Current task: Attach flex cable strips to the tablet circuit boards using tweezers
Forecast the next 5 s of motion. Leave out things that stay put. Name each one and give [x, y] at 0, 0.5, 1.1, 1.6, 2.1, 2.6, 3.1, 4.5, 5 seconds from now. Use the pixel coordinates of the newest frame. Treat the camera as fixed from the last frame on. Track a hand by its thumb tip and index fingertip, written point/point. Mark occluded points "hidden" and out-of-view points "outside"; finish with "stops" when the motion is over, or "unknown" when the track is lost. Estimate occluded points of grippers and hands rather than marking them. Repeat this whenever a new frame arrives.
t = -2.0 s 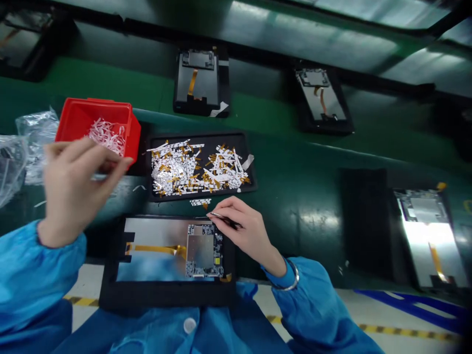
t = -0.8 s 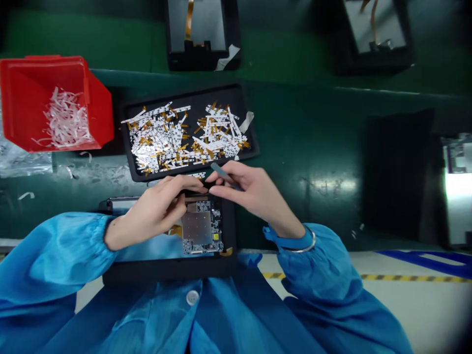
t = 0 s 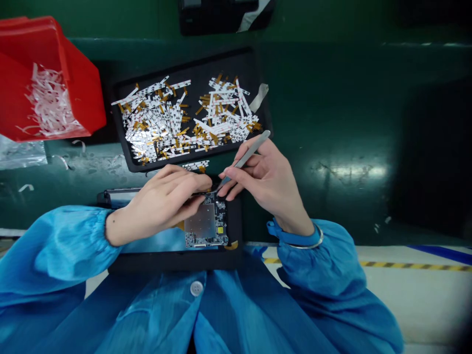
metal tweezers: [242, 161] [246, 161] [244, 161] [262, 164] hidden hidden hidden [239, 275] [235, 270]
open tablet on black foam pad: [173, 224] [173, 224] [173, 224] [173, 224] [167, 215] [167, 215] stops
left hand: [203, 198]/[212, 188] [198, 195]/[209, 189] [192, 211]/[207, 197] [188, 209]/[208, 200] [222, 246]/[214, 234] [209, 226]/[200, 225] [207, 223]/[197, 223] [205, 220]/[198, 218] [208, 224]/[200, 220]
right hand: [222, 168]/[239, 160] [223, 168]/[238, 158] [222, 172]/[242, 161] [241, 167]/[250, 169] [244, 265]/[240, 257] [233, 257]/[236, 253] [221, 256]/[216, 255] [221, 256]/[221, 264] [222, 253]/[214, 250]

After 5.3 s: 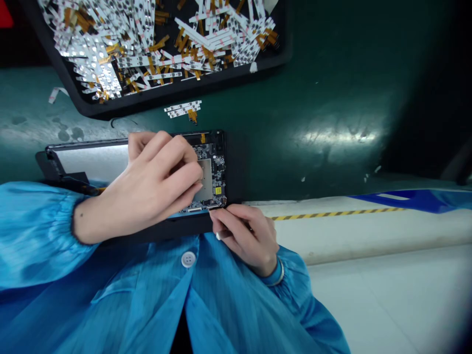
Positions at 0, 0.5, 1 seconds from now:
metal tweezers: [232, 228] [235, 222] [241, 218]
right hand: [217, 215]/[212, 212] [215, 209]/[216, 210] [213, 211]/[222, 211]

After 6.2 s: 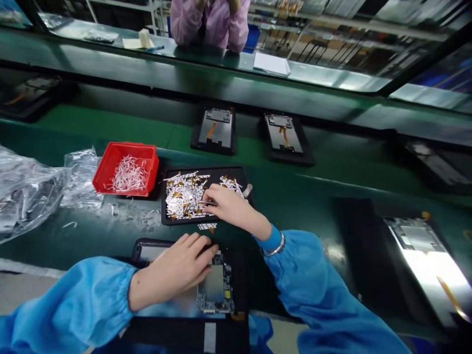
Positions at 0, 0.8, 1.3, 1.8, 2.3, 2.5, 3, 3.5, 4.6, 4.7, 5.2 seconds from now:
metal tweezers: hidden [235, 215] [235, 253] [245, 244] hidden hidden hidden [255, 243] [249, 231] [249, 232] [252, 235]
white flex cable strip with amber tab: hidden [215, 221] [214, 279] [222, 244] [215, 247] [209, 248] [213, 247] [221, 251] stops
left hand: [211, 265]/[218, 247] [219, 232]/[216, 236] [223, 275]/[213, 282] [134, 170]/[125, 186] [196, 227]/[199, 221] [201, 240]/[210, 238] [202, 250]/[212, 247] [212, 253]/[224, 248] [209, 268]/[221, 260] [209, 270]/[221, 259] [212, 266]/[223, 258]
right hand: [204, 210]/[205, 207] [213, 224]/[215, 229] [213, 271]/[212, 272] [228, 242]/[226, 247] [229, 246]/[220, 249] [223, 246]/[216, 249] [222, 251]/[218, 253] [251, 226]/[245, 244] [239, 230]/[249, 229] [239, 230]/[249, 229] [239, 237]/[249, 235]

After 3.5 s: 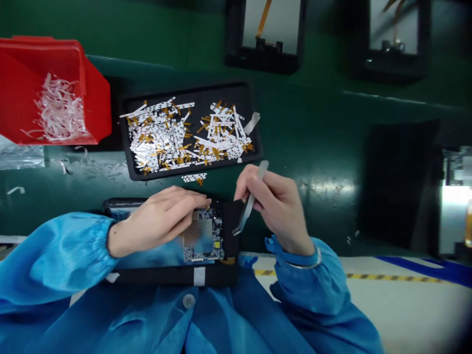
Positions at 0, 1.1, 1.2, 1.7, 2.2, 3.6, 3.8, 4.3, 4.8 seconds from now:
metal tweezers: [250, 200] [243, 183] [243, 183] [246, 188] [269, 271] [237, 285] [235, 290] [233, 292] [228, 288]
open tablet on white-taped foam pad: [171, 239] [171, 239] [171, 239] [171, 239] [167, 234] [164, 231] stops
left hand: [193, 211]/[209, 204] [190, 228]/[206, 217] [191, 229]/[206, 216] [194, 225]/[208, 214] [208, 245]/[214, 239] [209, 242]/[202, 242] stops
right hand: [245, 176]/[236, 200] [229, 183]/[244, 179] [228, 183]/[244, 179] [227, 191]/[242, 188] [248, 260]/[247, 268] [222, 264]/[224, 269] [221, 267]/[217, 269] [219, 269]/[215, 268] [221, 267]/[210, 262]

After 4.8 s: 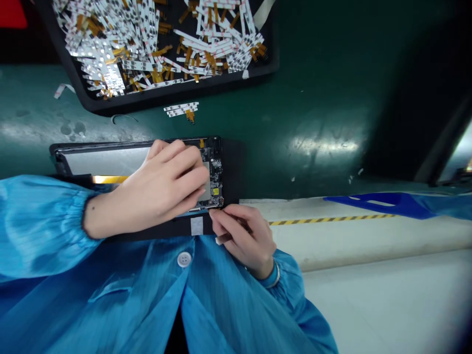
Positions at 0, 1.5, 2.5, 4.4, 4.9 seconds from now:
metal tweezers: [227, 234] [228, 233] [241, 218] hidden hidden
left hand: [206, 187]/[195, 186] [207, 194]/[196, 190] [208, 217]/[199, 221] unknown
right hand: [218, 217]/[205, 212] [216, 209]/[214, 209] [214, 211]/[230, 207] unknown

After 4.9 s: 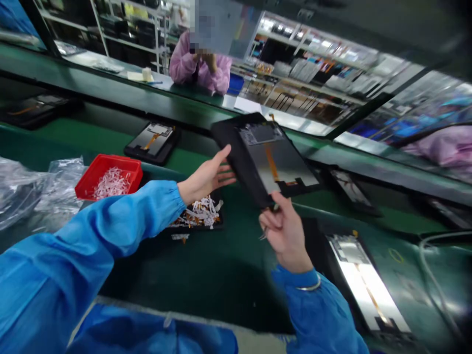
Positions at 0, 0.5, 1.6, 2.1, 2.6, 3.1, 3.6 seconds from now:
metal tweezers: [265, 232] [199, 215] [201, 217] [209, 233] [218, 232] [210, 241] [216, 251]
open tablet on black foam pad: [271, 159] [156, 290] stops
white flex cable strip with amber tab: hidden hidden [185, 212] [194, 219] [192, 215] [188, 223] [188, 235]
left hand: [229, 146]/[236, 160] [179, 267]/[169, 247] [180, 210]/[168, 217] [195, 217]/[195, 221] [182, 217]/[187, 217] [181, 235]/[177, 242] [185, 229]/[178, 231]
right hand: [269, 192]/[275, 201] [188, 217]/[188, 221] [191, 213]/[195, 217] [192, 221]/[196, 227] [198, 235]/[199, 233] [196, 238]/[196, 242] [200, 243]/[196, 243]

